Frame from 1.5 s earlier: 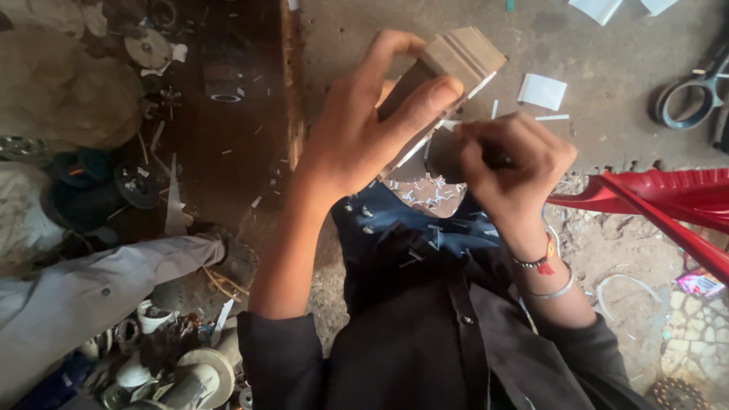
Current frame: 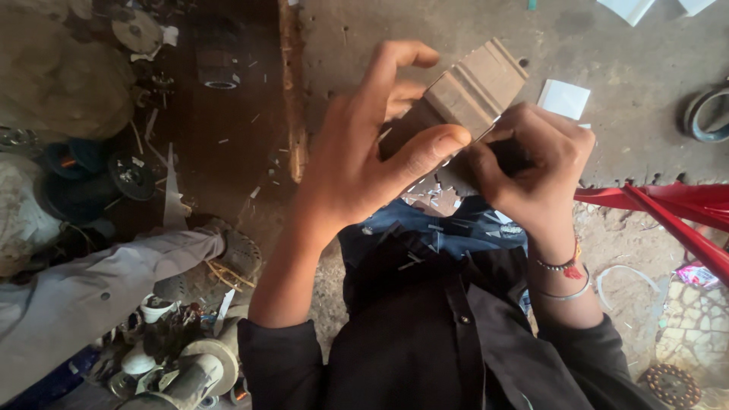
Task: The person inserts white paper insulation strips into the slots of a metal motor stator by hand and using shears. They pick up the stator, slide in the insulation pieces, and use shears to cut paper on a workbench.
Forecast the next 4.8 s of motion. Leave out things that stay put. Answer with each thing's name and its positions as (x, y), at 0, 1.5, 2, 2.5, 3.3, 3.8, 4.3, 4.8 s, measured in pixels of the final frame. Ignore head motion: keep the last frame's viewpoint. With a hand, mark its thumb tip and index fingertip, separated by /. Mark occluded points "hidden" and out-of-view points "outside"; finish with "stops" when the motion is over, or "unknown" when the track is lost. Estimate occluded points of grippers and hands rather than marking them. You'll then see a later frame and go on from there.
metal motor stator: (458, 108) (431, 126) stops
blue-handled shears: (712, 108) outside outside (645, 254) (562, 272) (579, 276) (557, 265) (560, 277)
white insulation paper piece: hidden outside outside (623, 109) (591, 184) (559, 182) (581, 179) (576, 195)
left hand: (457, 143)/(429, 62) (406, 102)/(381, 63) (632, 13)/outside (630, 125)/(640, 100) (564, 187)/(577, 171) (557, 151)/(548, 134) (547, 169)/(568, 156) (552, 189)/(565, 170)
right hand: (480, 143)/(497, 146) (713, 144)/outside outside (593, 305)/(565, 270) (534, 324)/(510, 290) (537, 308)/(525, 284) (540, 322)/(509, 288) (544, 327)/(505, 296)

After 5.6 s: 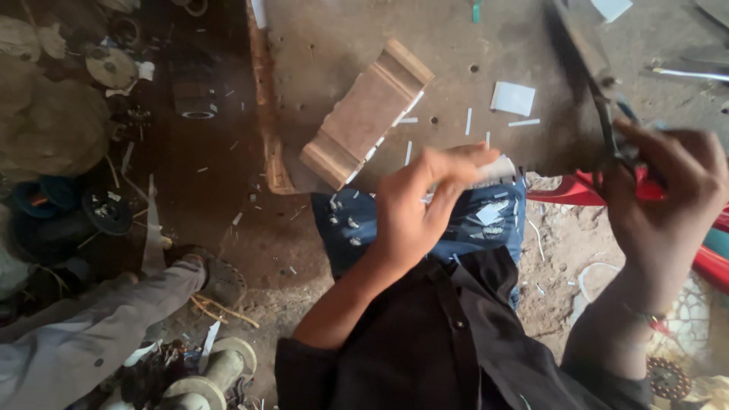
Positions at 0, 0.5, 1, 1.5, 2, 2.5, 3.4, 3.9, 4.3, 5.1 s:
metal motor stator: (368, 114) (368, 114) (368, 114) (368, 114) (386, 102) (402, 99) (397, 98) (384, 97) stops
blue-handled shears: (604, 97) (607, 62) stops
white insulation paper piece: (497, 167) (498, 199) (482, 213) (465, 227) (474, 182) (417, 146) (418, 148) hidden hidden hidden
left hand: (468, 170)/(467, 175) (476, 216)/(483, 209) (461, 220)/(461, 193) (470, 235)/(457, 221) (353, 139)/(365, 103) (393, 91)/(379, 60) (379, 107)/(373, 62) (360, 113)/(366, 65) (365, 116)/(361, 58) (378, 111)/(366, 83)
right hand: (625, 175)/(629, 136) (518, 200)/(522, 199) (514, 217)/(509, 212) (490, 240)/(481, 223) (470, 193)/(490, 172) (428, 153)/(434, 141) (424, 137)/(447, 137) (430, 134)/(446, 137) (429, 148)/(438, 150) (408, 155)/(425, 158)

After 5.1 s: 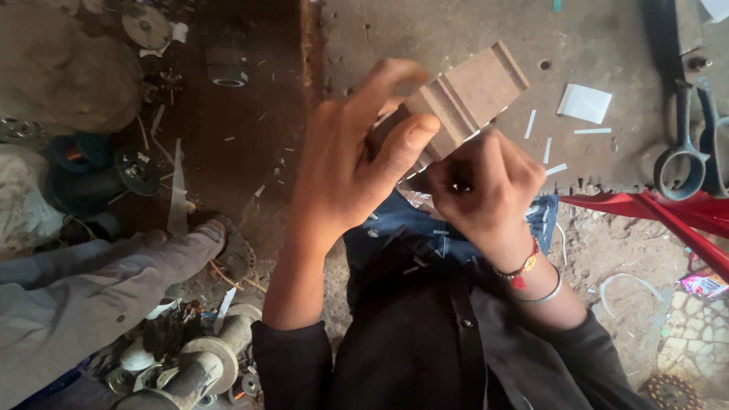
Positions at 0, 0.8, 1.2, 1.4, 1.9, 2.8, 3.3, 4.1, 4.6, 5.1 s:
metal motor stator: (456, 108) (484, 199) (483, 172) (476, 136) (462, 94) (459, 94) (455, 89) (458, 90) (464, 111) (460, 134)
left hand: (436, 120)/(417, 80) (540, 292)/(448, 165) (537, 255)/(438, 128) (507, 191)/(439, 95) (438, 82)/(412, 134) (430, 81)/(392, 144) (440, 60)/(405, 130) (442, 68)/(410, 128) (432, 88)/(418, 93) (451, 109)/(433, 104)
right hand: (446, 158)/(465, 164) (601, 196)/(552, 124) (605, 153)/(555, 87) (588, 132)/(588, 81) (459, 144)/(472, 145) (469, 126)/(488, 141) (448, 164)/(487, 172) (472, 125)/(493, 136) (506, 125)/(531, 137) (509, 143)/(542, 82)

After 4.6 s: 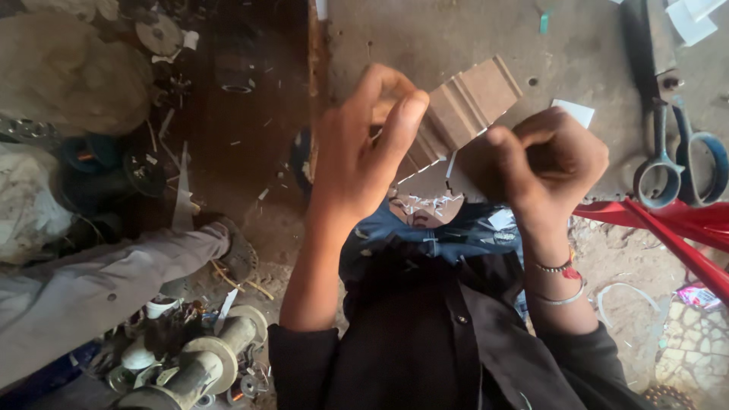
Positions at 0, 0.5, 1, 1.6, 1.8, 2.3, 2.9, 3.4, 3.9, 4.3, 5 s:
metal motor stator: (456, 116) (453, 132) (451, 126) (454, 123) (464, 133) (476, 188) (474, 172) (444, 130) (433, 124) (422, 120) (410, 139)
left hand: (421, 92)/(412, 98) (439, 111)/(426, 109) (430, 98)/(419, 102) (424, 111)/(408, 105) (450, 172)/(434, 153) (486, 239)/(459, 221) (516, 257)/(453, 219) (434, 128)/(427, 141) (410, 116)/(428, 112) (375, 142)/(414, 147) (359, 187)/(380, 141)
right hand: (495, 130)/(518, 142) (496, 146)/(528, 92) (486, 147)/(515, 81) (495, 147)/(524, 84) (524, 151)/(530, 89) (576, 163)/(529, 108) (582, 129)/(537, 105) (515, 124)/(517, 114) (488, 133)/(493, 124) (483, 130)/(487, 121) (469, 133)/(471, 123)

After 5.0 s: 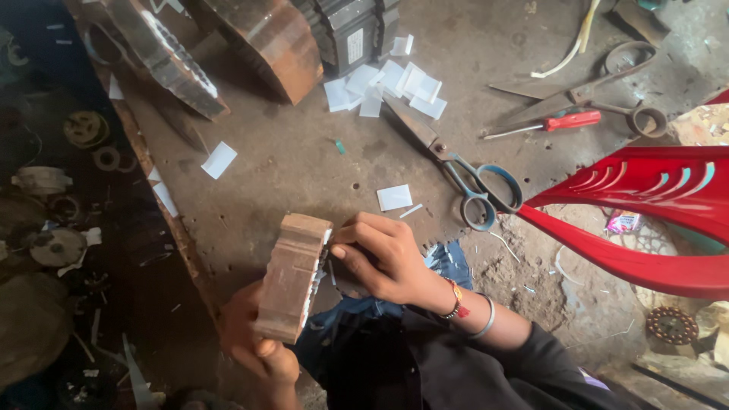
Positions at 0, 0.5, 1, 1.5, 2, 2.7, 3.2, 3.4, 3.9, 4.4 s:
metal motor stator: (294, 278) (295, 273) (314, 260) (316, 252) (313, 238) (309, 241) (311, 248) (309, 244) (310, 240) (318, 239)
left hand: (258, 345)/(277, 283) (253, 295)/(260, 276) (284, 277)/(281, 263) (284, 272)/(280, 268) (279, 276)/(262, 261) (276, 281)/(266, 259) (279, 270)/(266, 255) (273, 273)/(280, 256) (272, 272)/(279, 264) (277, 272)/(279, 270)
right hand: (338, 251)/(336, 244) (341, 250)/(339, 243) (352, 251)/(350, 245) (347, 252)/(351, 246) (330, 280)/(336, 273) (341, 274)/(333, 282) (332, 280)/(334, 278) (330, 277)/(335, 272) (331, 280)/(329, 275) (334, 271)/(333, 263)

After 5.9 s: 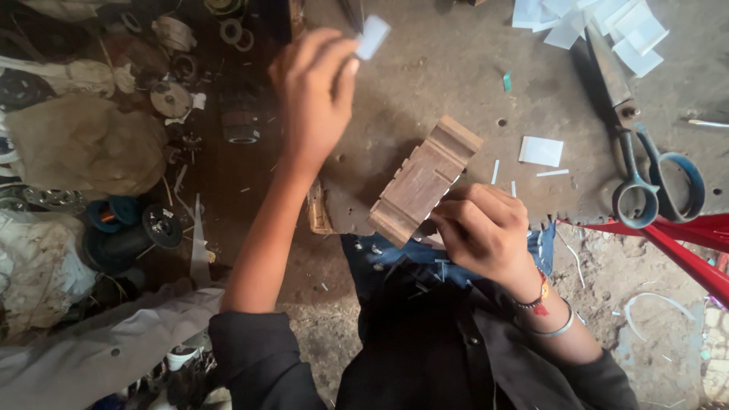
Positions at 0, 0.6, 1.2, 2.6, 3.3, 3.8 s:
blue-handled shears: (627, 121) (628, 123) (635, 166) (651, 216) (591, 297) (550, 308)
white insulation paper piece: (371, 38) (409, 1) (409, 1) (409, 1) (409, 1) hidden
left hand: (350, 66)/(352, 39) (473, 64)/(487, 42) (524, 31)/(528, 18) outside (532, 224)/(548, 203) (535, 217)/(550, 201)
right hand: (437, 214)/(443, 210) (641, 183)/(648, 170) (618, 234)/(657, 206) (572, 243)/(591, 228) (577, 361)/(557, 272) (561, 374)/(561, 270)

